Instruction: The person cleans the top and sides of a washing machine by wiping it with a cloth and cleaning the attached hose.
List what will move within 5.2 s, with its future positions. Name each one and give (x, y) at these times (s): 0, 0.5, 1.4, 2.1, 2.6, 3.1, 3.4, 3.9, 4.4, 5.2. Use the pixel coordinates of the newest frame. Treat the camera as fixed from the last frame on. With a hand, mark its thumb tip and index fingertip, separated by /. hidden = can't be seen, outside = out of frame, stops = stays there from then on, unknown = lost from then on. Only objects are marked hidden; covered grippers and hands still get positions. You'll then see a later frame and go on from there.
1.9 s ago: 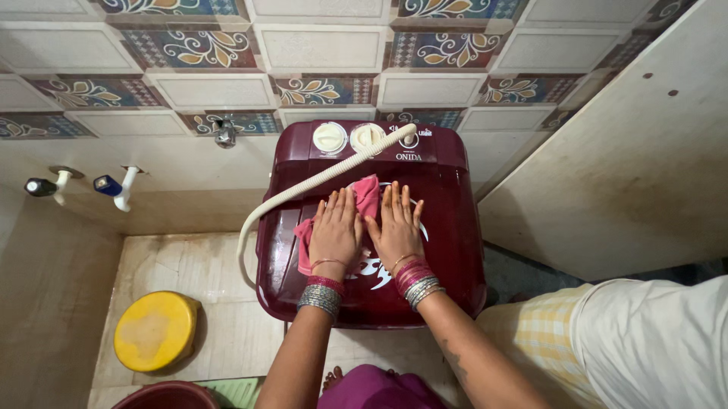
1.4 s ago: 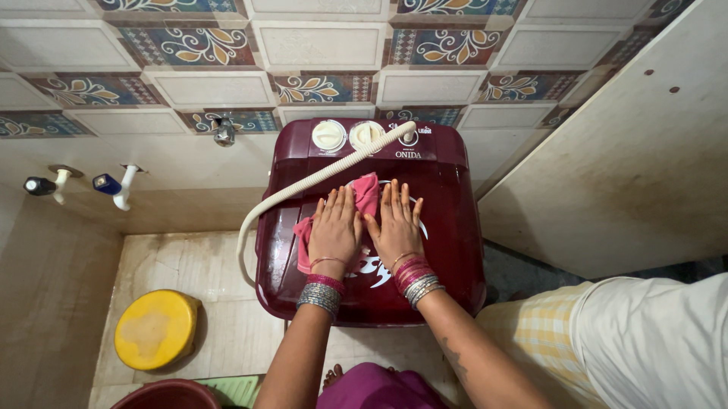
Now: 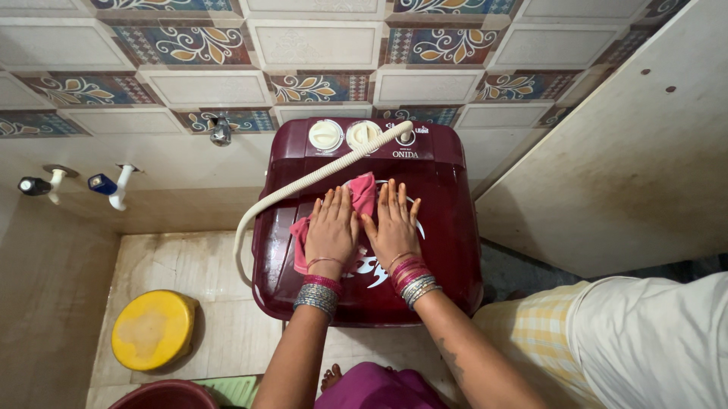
pink cloth: (357, 197) (357, 197) (361, 211) (387, 185) (331, 173) (379, 160) (411, 197) (319, 180) (315, 194) (315, 191)
white corrugated hose: (287, 190) (287, 190) (287, 190) (287, 190) (287, 190) (287, 190) (287, 190) (252, 179) (257, 157) (290, 91)
left hand: (355, 214)/(344, 187) (355, 214)/(344, 187) (353, 203)/(357, 181) (308, 219)/(306, 195) (313, 235)/(277, 175) (310, 234)/(270, 172) (306, 237)/(266, 175) (300, 237)/(256, 174) (272, 166)/(267, 164) (292, 112)/(292, 94)
right hand: (364, 213)/(387, 184) (365, 213)/(386, 185) (368, 206)/(369, 188) (379, 213)/(380, 183) (319, 198)/(315, 183) (373, 181)/(370, 167) (396, 225)/(398, 207) (316, 200)/(314, 185) (313, 225)/(310, 202) (310, 223)/(304, 197)

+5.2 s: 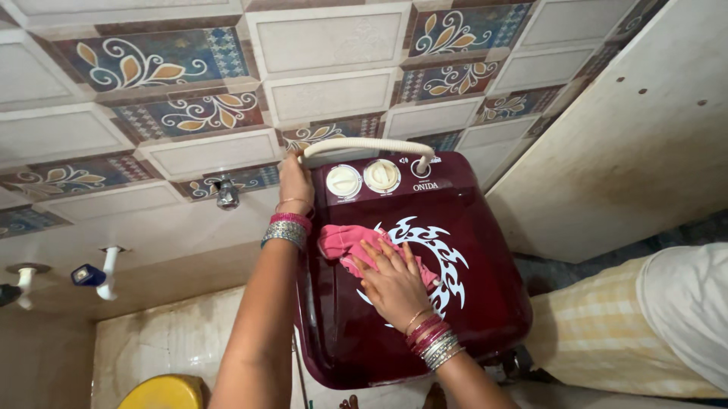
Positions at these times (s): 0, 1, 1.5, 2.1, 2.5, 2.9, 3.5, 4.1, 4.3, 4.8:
pink cloth: (361, 248) (418, 208) (412, 228) (431, 214) (430, 212) (431, 209) (429, 211) (369, 261) (370, 294) (438, 203)
white corrugated hose: (312, 150) (290, 200) (290, 200) (325, 148) (341, 150) (313, 157) (300, 170) (309, 231) stops
left hand: (304, 167)/(301, 150) (289, 234)/(277, 208) (279, 220)/(276, 215) (323, 156)/(319, 146) (361, 151)/(360, 136) (319, 166)/(301, 147) (307, 184)/(279, 168) (333, 264)/(324, 237) (329, 275)/(315, 246) (339, 321)/(316, 274)
right hand: (364, 282)/(352, 256) (407, 237)/(406, 217) (428, 264)/(399, 243) (440, 247)/(422, 223) (439, 246)/(423, 219) (439, 244)/(424, 222) (441, 244)/(424, 221) (382, 296)/(362, 284) (400, 328)/(373, 325) (453, 225)/(432, 212)

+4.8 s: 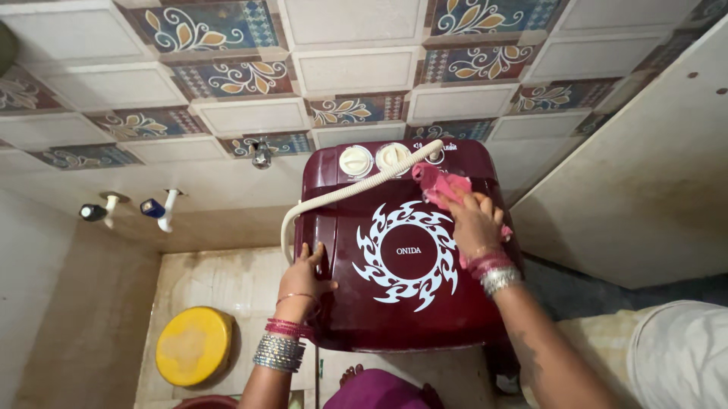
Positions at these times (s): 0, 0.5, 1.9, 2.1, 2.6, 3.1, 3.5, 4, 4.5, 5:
pink cloth: (450, 193) (464, 221) (357, 197) (326, 245) (326, 243) (323, 199) (300, 268) (307, 257) (329, 309) (341, 220)
white corrugated hose: (322, 201) (322, 201) (322, 201) (327, 231) (309, 230) (304, 142) (314, 176) stops
left hand: (333, 288)/(320, 241) (334, 288)/(319, 240) (337, 281)/(312, 232) (322, 280)/(307, 224) (285, 247)/(288, 236) (298, 162)/(289, 126) (305, 208)/(302, 192) (301, 283)/(290, 257) (332, 336)/(315, 309) (336, 241)/(332, 212)
right hand: (462, 219)/(443, 202) (480, 249)/(453, 231) (365, 214)/(345, 210) (346, 267)/(331, 261) (342, 252)/(329, 243) (338, 207)/(325, 196) (339, 268)/(308, 270) (331, 266)/(306, 263) (359, 324)/(331, 320) (368, 244)/(345, 234)

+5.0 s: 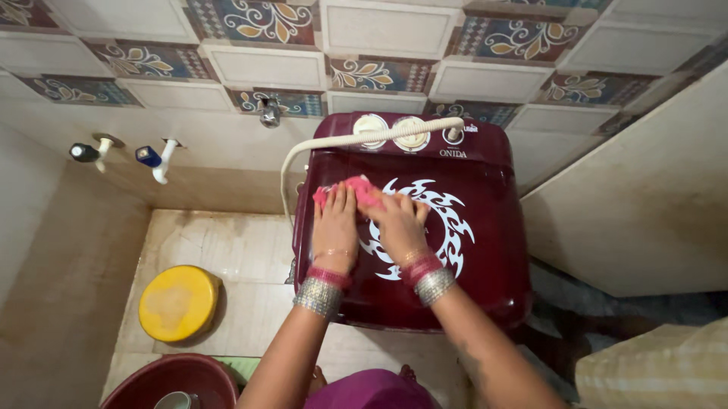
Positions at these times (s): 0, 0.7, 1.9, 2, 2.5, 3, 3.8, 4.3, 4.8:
pink cloth: (357, 192) (424, 231) (467, 259) (470, 246) (493, 163) (493, 145) (508, 272) (410, 272) (390, 201)
left hand: (349, 213)/(348, 184) (416, 261)/(414, 230) (455, 285)/(463, 253) (455, 270)/(466, 238) (479, 176)/(489, 149) (478, 165)/(481, 136) (486, 294)/(501, 269) (390, 295)/(401, 264) (392, 229)/(382, 197)
right hand: (382, 219)/(360, 207) (448, 262)/(431, 249) (475, 296)/(465, 279) (479, 281)/(469, 263) (496, 191)/(492, 166) (504, 175)/(493, 147) (505, 321)/(506, 289) (413, 308)/(405, 285) (403, 235)/(390, 216)

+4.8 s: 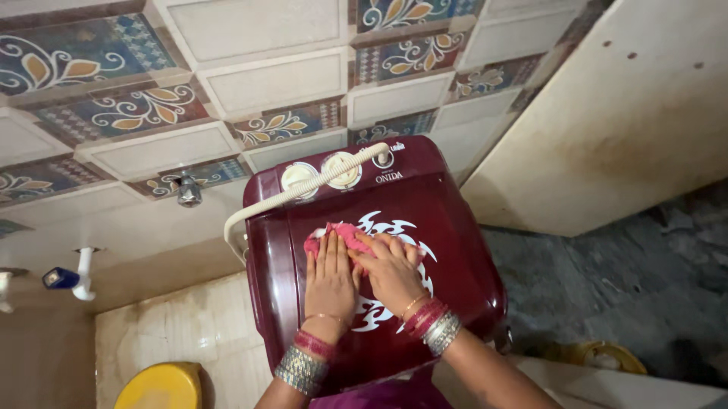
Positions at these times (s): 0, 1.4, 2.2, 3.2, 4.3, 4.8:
pink cloth: (347, 239) (467, 273) (424, 146) (363, 222) (256, 202) (245, 207)
white corrugated hose: (268, 204) (268, 204) (268, 204) (268, 204) (257, 175) (231, 189)
left hand: (358, 265)/(338, 236) (468, 312)/(464, 268) (427, 170)/(414, 142) (367, 259)/(354, 226) (241, 177)/(239, 169) (251, 273)/(252, 267)
right hand: (370, 269)/(352, 254) (483, 312)/(473, 292) (438, 172)/(423, 153) (384, 253)/(368, 237) (262, 209)/(253, 187) (250, 218)/(237, 203)

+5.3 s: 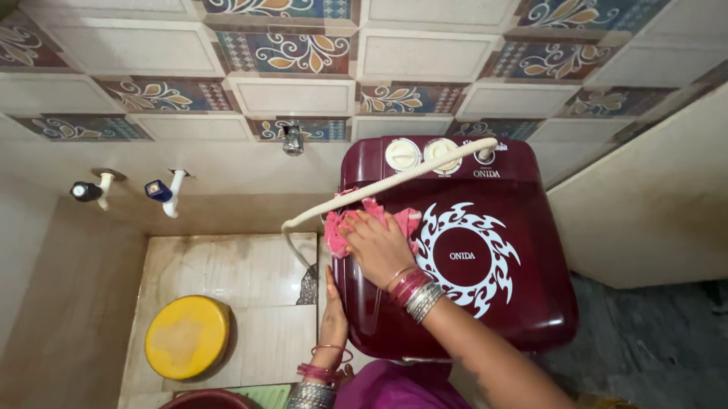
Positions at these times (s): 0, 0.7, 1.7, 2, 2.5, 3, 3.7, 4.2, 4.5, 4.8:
pink cloth: (355, 220) (377, 312) (485, 217) (405, 278) (511, 277) (497, 275) (450, 204) (444, 131) (376, 128) (327, 194)
white corrugated hose: (341, 201) (364, 250) (376, 231) (376, 235) (361, 146) (466, 107) (365, 224) (292, 223) (202, 214) (169, 246)
left hand: (330, 286)/(329, 269) (311, 295)/(328, 284) (340, 285)/(331, 265) (359, 267)/(349, 232) (338, 167)/(328, 159) (467, 126)/(457, 99) (310, 263)/(302, 258) (121, 385)/(109, 383) outside outside
right hand: (353, 248)/(342, 225) (384, 352)/(369, 333) (466, 240)/(462, 237) (391, 315)/(384, 293) (497, 295)/(500, 273) (508, 260)/(511, 237) (478, 153)/(435, 157) (472, 89)/(439, 94) (386, 92)/(363, 101) (337, 167)/(330, 173)

